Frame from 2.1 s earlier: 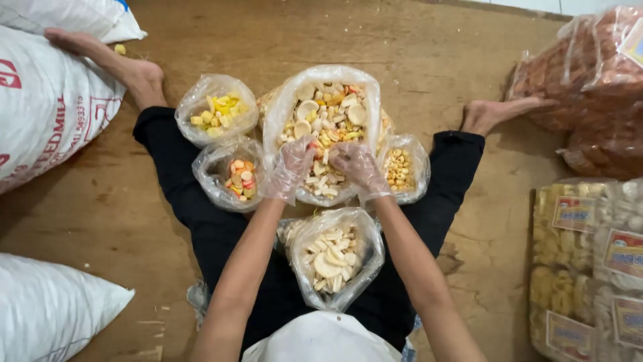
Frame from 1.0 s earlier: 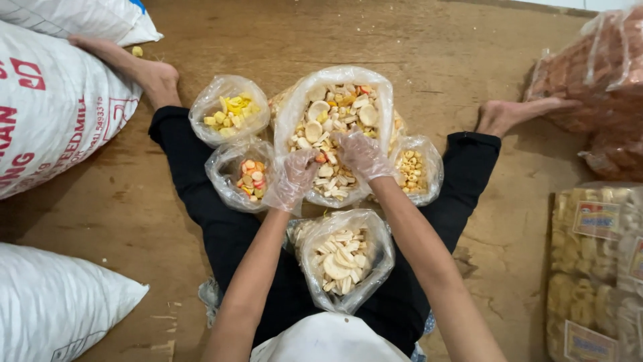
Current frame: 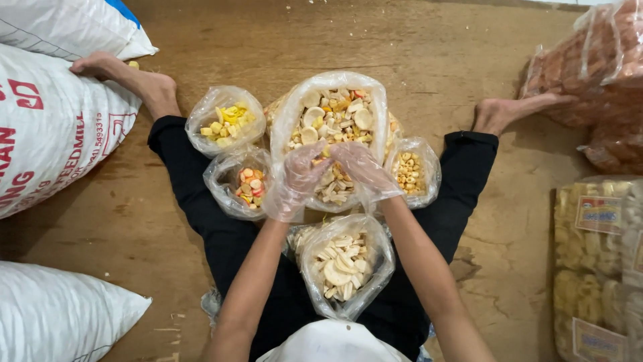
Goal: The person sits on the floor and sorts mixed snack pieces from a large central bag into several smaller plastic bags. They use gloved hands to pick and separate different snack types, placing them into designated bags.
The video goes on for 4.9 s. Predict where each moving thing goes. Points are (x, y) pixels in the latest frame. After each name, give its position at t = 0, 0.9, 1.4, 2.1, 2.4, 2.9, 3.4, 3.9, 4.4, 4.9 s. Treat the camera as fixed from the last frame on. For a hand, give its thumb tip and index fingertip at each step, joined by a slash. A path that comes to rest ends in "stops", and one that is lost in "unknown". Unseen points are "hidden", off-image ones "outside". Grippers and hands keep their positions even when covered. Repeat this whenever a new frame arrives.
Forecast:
left hand: (332, 161)/(324, 145) (326, 176)/(324, 170) (332, 169)/(331, 153) (234, 128)/(213, 100) (275, 143)/(273, 144) (305, 162)/(303, 149) (309, 164)/(295, 140) (338, 153)/(331, 140) (239, 112)/(229, 106) (316, 128)/(320, 118)
right hand: (333, 147)/(335, 150) (325, 138)/(327, 131) (328, 165)/(326, 162) (309, 145)/(305, 140) (297, 138)/(301, 140) (307, 132)/(311, 132) (301, 147)/(302, 147) (326, 144)/(322, 141) (344, 171)/(342, 161) (339, 175)/(334, 165)

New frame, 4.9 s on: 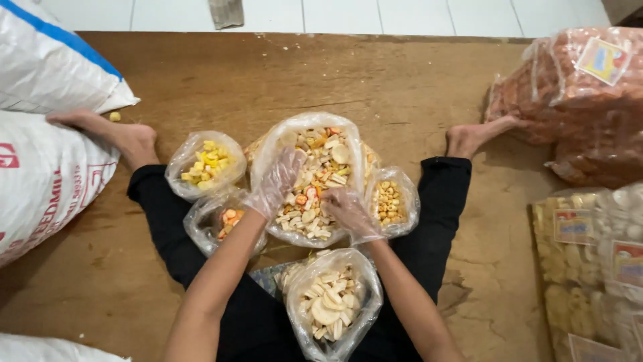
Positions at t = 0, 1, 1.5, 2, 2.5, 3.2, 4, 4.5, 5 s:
yellow snack piece: hidden hidden (319, 197) (246, 166) hidden hidden hidden hidden hidden
left hand: (297, 167)/(300, 157) (323, 201)/(319, 197) (326, 200)/(320, 191) (252, 170)/(239, 163) (265, 166)/(243, 164) (290, 162)/(292, 168) (349, 210)/(344, 203) (299, 220)/(291, 201) (324, 214)/(319, 199)
right hand: (322, 211)/(316, 201) (313, 203)/(314, 191) (311, 213)/(312, 188) (321, 217)/(320, 194) (319, 220)/(314, 196) (315, 215)/(317, 197) (329, 205)/(328, 194) (404, 212)/(410, 204) (320, 231)/(322, 207)

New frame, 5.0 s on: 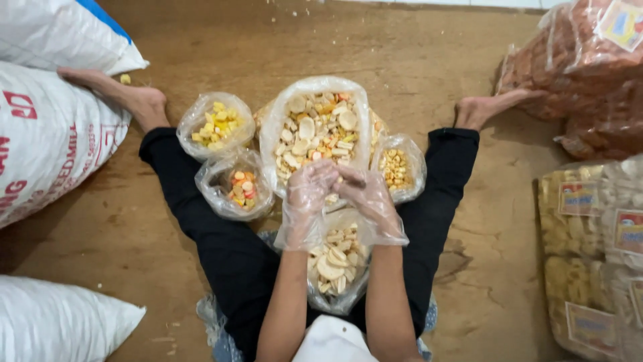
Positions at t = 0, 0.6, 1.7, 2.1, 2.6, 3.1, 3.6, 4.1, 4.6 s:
left hand: (331, 172)/(326, 160) (302, 171)/(303, 174) (315, 179)/(309, 178) (306, 172)/(298, 160) (333, 184)/(327, 178) (312, 175)/(308, 166) (314, 169)/(311, 158) (318, 157)/(315, 146) (316, 154)/(313, 141)
right hand: (327, 186)/(329, 164) (370, 168)/(375, 153) (341, 168)/(329, 160) (403, 162)/(403, 152) (339, 173)/(331, 166) (402, 168)/(401, 158) (337, 164)/(339, 166) (335, 162)/(337, 163) (341, 157)/(341, 155)

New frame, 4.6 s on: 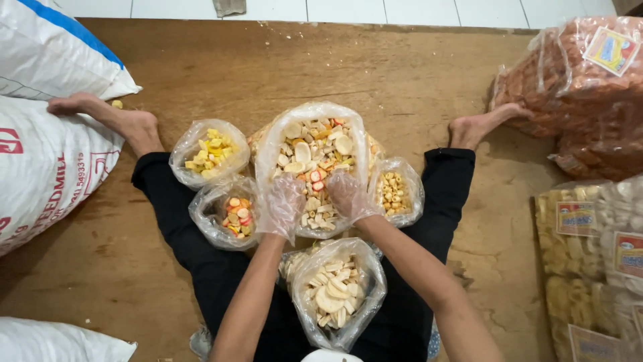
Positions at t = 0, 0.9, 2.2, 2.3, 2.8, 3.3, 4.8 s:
left hand: (312, 179)/(307, 166) (328, 192)/(328, 187) (295, 211)/(293, 208) (290, 197)/(291, 193) (298, 179)/(301, 175) (296, 182)/(299, 178) (308, 196)/(313, 191)
right hand: (336, 178)/(337, 176) (325, 189)/(322, 181) (327, 200)/(333, 198) (330, 197)/(334, 200) (331, 204)/(332, 201) (317, 192)/(307, 193) (399, 179)/(399, 173)

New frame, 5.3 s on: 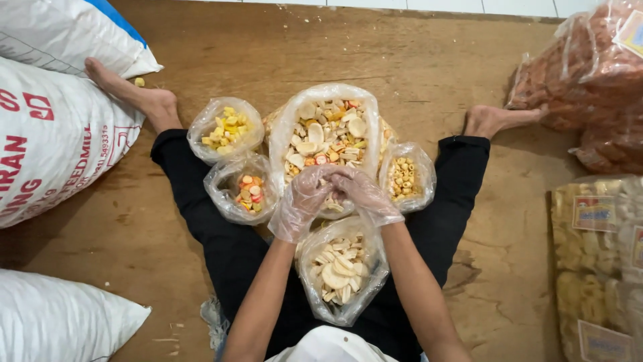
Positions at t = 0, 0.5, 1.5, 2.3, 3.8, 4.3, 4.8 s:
left hand: (337, 182)/(333, 172) (287, 173)/(282, 178) (291, 176)/(293, 178) (333, 181)/(326, 170) (347, 172)/(346, 166) (319, 174)/(322, 168) (319, 166)/(316, 160)
right hand: (335, 178)/(325, 172) (398, 169)/(398, 164) (342, 153)/(338, 147) (331, 163)/(332, 160) (372, 174)/(371, 165) (348, 181)/(347, 175) (386, 183)/(393, 168)

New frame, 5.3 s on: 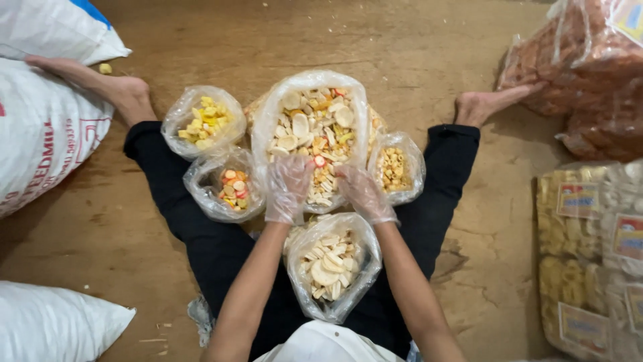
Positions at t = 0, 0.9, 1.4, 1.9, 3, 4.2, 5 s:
red-rimmed round crackers: (315, 162) (299, 168) (267, 175) (235, 183) stops
left hand: (316, 164)/(306, 171) (305, 174)/(299, 172) (271, 184)/(265, 174) (262, 181)/(263, 182) (302, 162)/(299, 163) (313, 165)/(304, 151) (316, 166)/(309, 161)
right hand: (341, 179)/(333, 171) (343, 184)/(347, 178) (315, 181)/(320, 170) (333, 166)/(325, 155) (299, 169)/(308, 164) (324, 165)/(322, 164) (326, 168)/(315, 159)

